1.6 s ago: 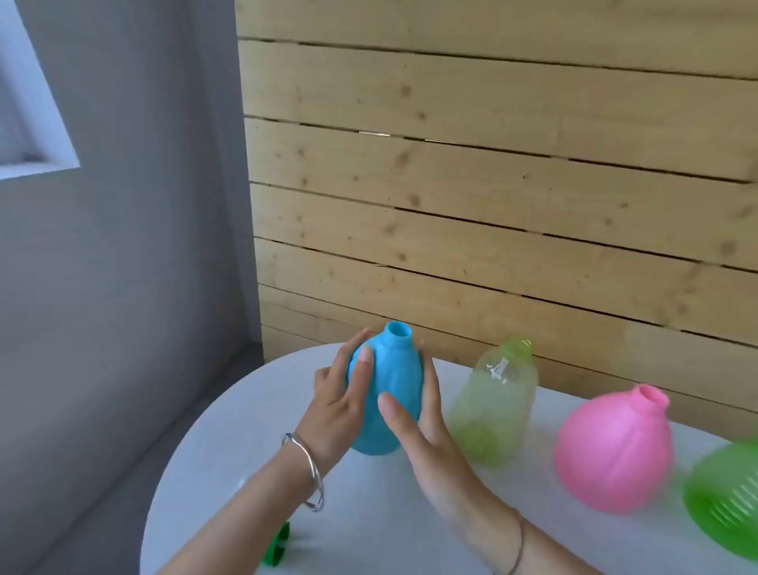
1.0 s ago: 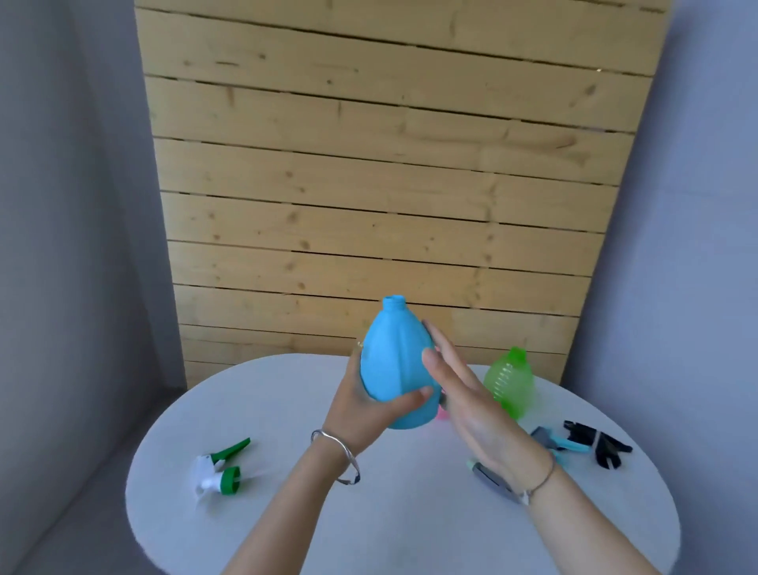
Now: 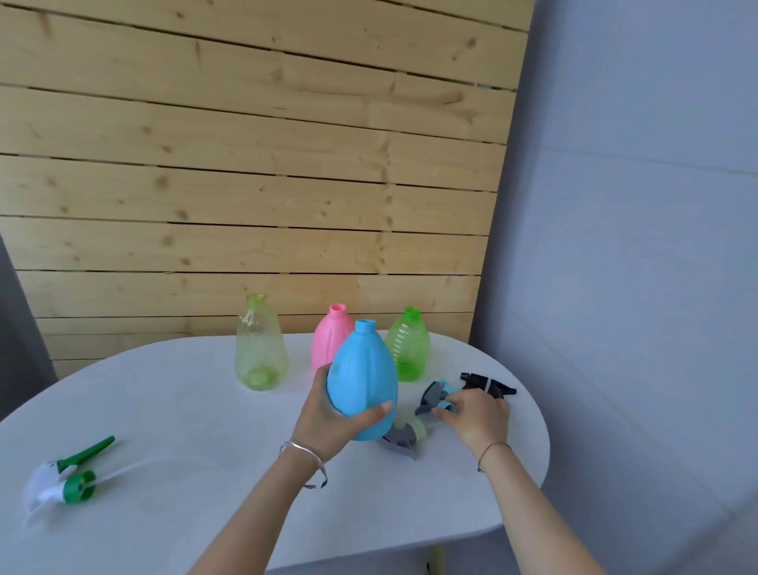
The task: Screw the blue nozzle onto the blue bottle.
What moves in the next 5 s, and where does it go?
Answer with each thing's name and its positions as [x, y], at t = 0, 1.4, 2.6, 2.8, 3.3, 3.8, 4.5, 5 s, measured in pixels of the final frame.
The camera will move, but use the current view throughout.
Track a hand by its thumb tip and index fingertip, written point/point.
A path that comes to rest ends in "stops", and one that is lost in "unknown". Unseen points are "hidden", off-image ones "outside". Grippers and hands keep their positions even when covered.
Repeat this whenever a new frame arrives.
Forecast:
blue bottle: [362, 379] [298, 401] [304, 403] [305, 394] [305, 376] [306, 388] [277, 386] [152, 373]
blue and gray spray nozzle: [436, 398] [444, 272] [364, 324] [366, 324] [374, 326] [374, 324] [350, 315] [224, 286]
left hand: [390, 405]/[350, 362] [322, 434]/[290, 370] [289, 377]/[310, 381] [253, 358]/[302, 377] [268, 360]/[295, 363] [266, 358]/[306, 366] [262, 373]/[272, 365] [129, 359]/[168, 354]
right hand: [435, 404]/[450, 420] [424, 285]/[428, 267] [351, 346]/[346, 332] [346, 345]/[345, 332] [357, 339]/[353, 328] [359, 339]/[354, 327] [330, 334]/[327, 323] [212, 307]/[213, 297]

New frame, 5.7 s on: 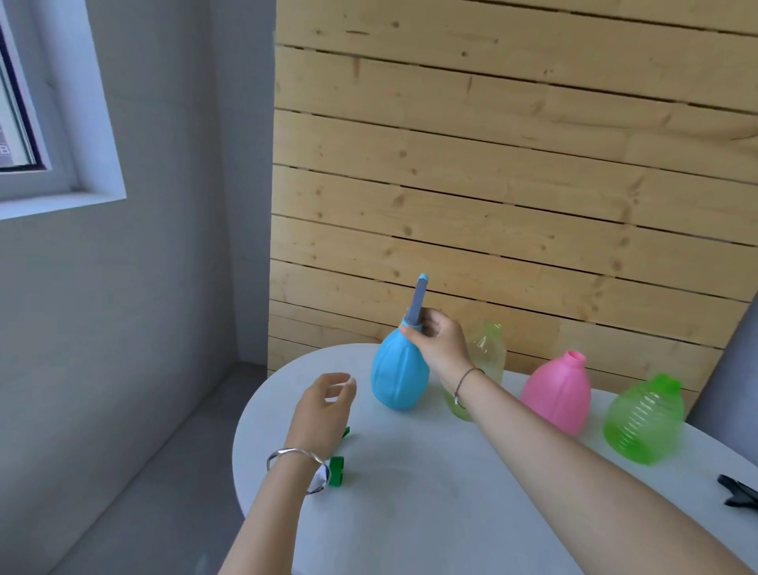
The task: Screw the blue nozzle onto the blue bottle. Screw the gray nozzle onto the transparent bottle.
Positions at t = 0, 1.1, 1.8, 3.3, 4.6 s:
transparent pale green bottle: [482, 362] [482, 362] [482, 362] [564, 451] [503, 442]
gray spray nozzle with pale green collar: hidden hidden hidden [697, 551] outside
left hand: [350, 378]/[352, 374] [366, 379]/[364, 373] [398, 385]/[394, 378] [617, 504]/[575, 445] [543, 491]/[507, 429]
right hand: [401, 327]/[403, 317] [400, 328]/[402, 316] [481, 328]/[487, 312] [660, 535]/[653, 505] outside

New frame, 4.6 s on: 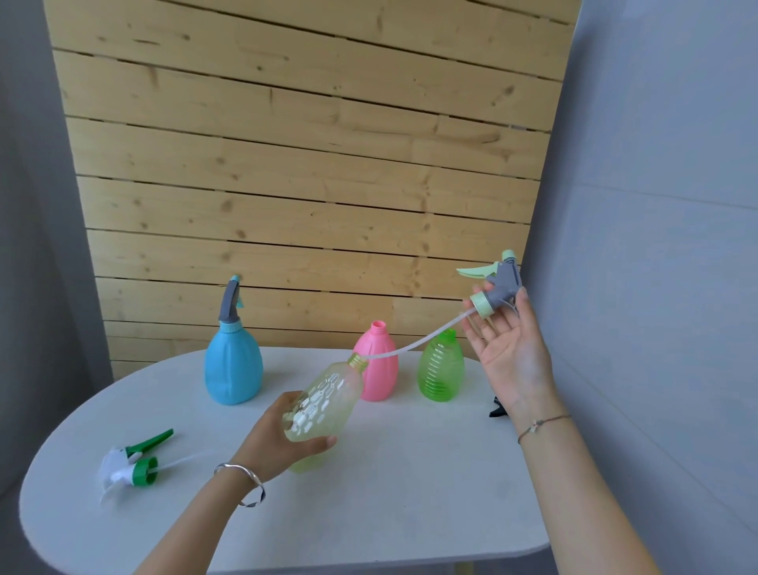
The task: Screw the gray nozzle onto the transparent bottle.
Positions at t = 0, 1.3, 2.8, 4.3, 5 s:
transparent pale green bottle: [323, 409] [360, 424] [357, 435] stops
gray spray nozzle with pale green collar: [499, 285] [392, 333] [362, 350] [359, 351] [356, 351]
left hand: [335, 439]/[313, 396] [378, 457]/[354, 411] [373, 341]/[364, 335] [372, 348]/[359, 344] [368, 346]/[354, 339]
right hand: [517, 290]/[484, 280] [380, 370]/[383, 344] [357, 384]/[358, 362] [352, 388]/[349, 369] [352, 385]/[348, 363]

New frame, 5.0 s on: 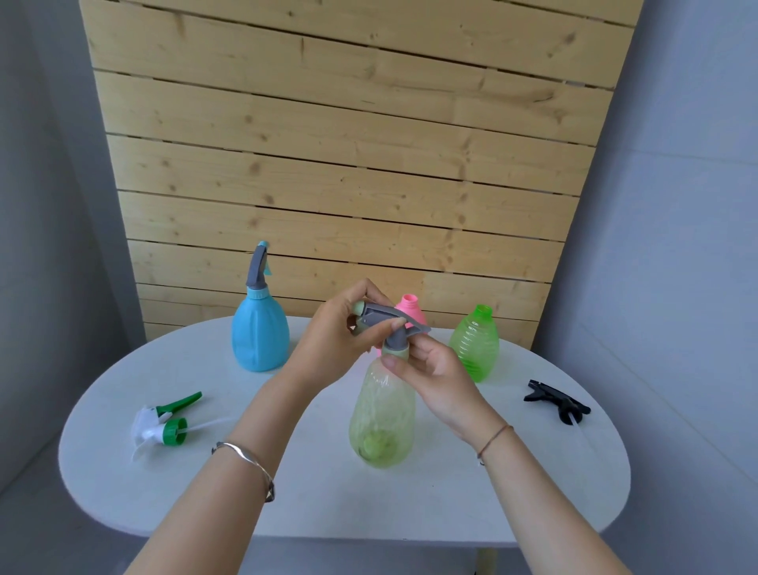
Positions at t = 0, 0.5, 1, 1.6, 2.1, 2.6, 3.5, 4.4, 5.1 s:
transparent pale green bottle: [383, 414] [391, 390] [395, 389] [396, 389] [399, 404] [394, 403] [356, 390] [330, 337] [330, 338]
gray spray nozzle with pale green collar: [388, 324] [449, 292] [452, 296] [453, 294] [440, 288] [435, 280] [399, 282] [335, 264] [338, 264]
left hand: [403, 319]/[388, 311] [415, 412]/[403, 368] [421, 405]/[408, 366] [424, 406]/[407, 363] [422, 389]/[419, 376] [410, 392]/[426, 386] [389, 389]/[372, 353] [278, 376]/[266, 346] [284, 376]/[275, 351]
right hand: [383, 360]/[379, 336] [423, 317]/[426, 312] [445, 307]/[415, 298] [432, 309]/[424, 309] [426, 310]/[406, 304] [442, 300]/[404, 295] [378, 310]/[379, 302] [323, 294]/[330, 279] [323, 292]/[332, 277]

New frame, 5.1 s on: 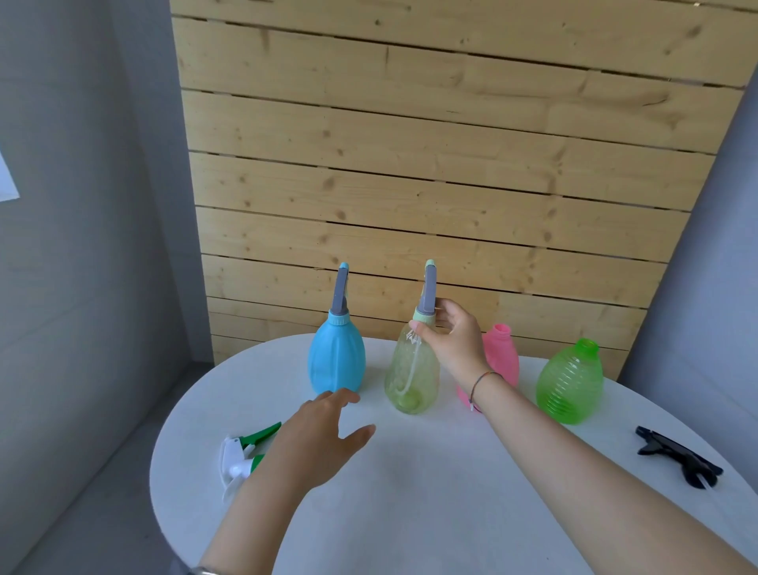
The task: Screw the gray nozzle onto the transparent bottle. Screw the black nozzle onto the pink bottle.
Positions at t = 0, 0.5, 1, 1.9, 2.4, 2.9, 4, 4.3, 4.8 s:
pink bottle: [497, 362] [497, 362] [497, 362] [580, 460] [593, 452] [589, 447] [478, 437] [474, 437] [486, 432]
black spray nozzle: [680, 456] [680, 456] [680, 456] [680, 456] [667, 452] [677, 420] [658, 320] [652, 320] [542, 326]
left hand: [376, 417]/[361, 385] [380, 418]/[366, 386] [393, 421]/[380, 392] [625, 516]/[566, 414] [638, 499]/[578, 410] [634, 495]/[573, 405] [508, 487]/[462, 394] [503, 486]/[459, 394] [517, 480]/[478, 390]
right hand: [410, 321]/[419, 304] [411, 321]/[421, 301] [479, 333]/[497, 309] [613, 402]/[616, 386] [690, 446]/[719, 481] [690, 434]/[688, 455] [641, 343]/[634, 336] [637, 341]/[617, 333] [540, 358]/[538, 349]

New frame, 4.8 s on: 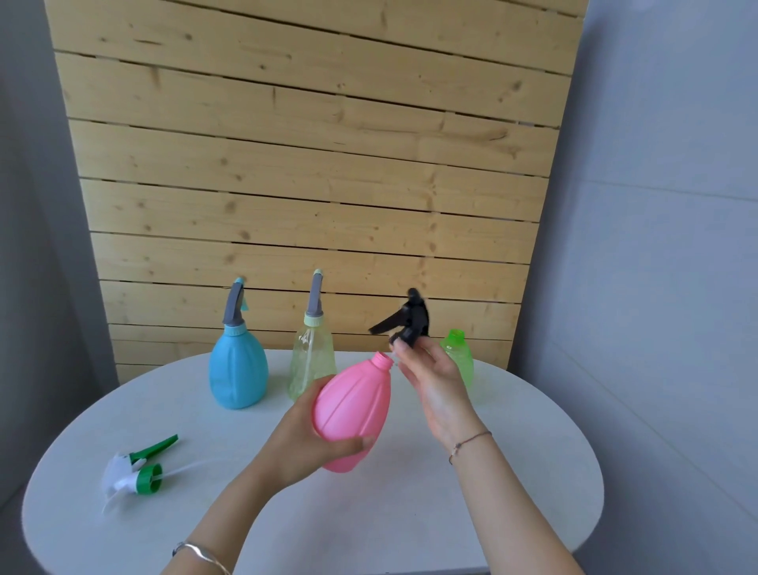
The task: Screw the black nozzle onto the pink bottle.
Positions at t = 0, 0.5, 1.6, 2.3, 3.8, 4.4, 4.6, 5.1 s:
pink bottle: [353, 410] [363, 402] [360, 379] [365, 371] [388, 372] [390, 376] stops
black spray nozzle: [406, 319] [413, 316] [430, 312] [436, 314] [428, 307] [400, 313] stops
left hand: [372, 444]/[346, 376] [366, 418]/[346, 361] [345, 376]/[340, 361] [346, 380]/[351, 365] [331, 401]/[310, 385] [336, 422]/[320, 398] stops
right hand: [395, 343]/[397, 337] [397, 347]/[388, 334] [406, 334]/[402, 330] [419, 331]/[410, 332] [406, 329]/[407, 323] [384, 334]/[388, 327] stops

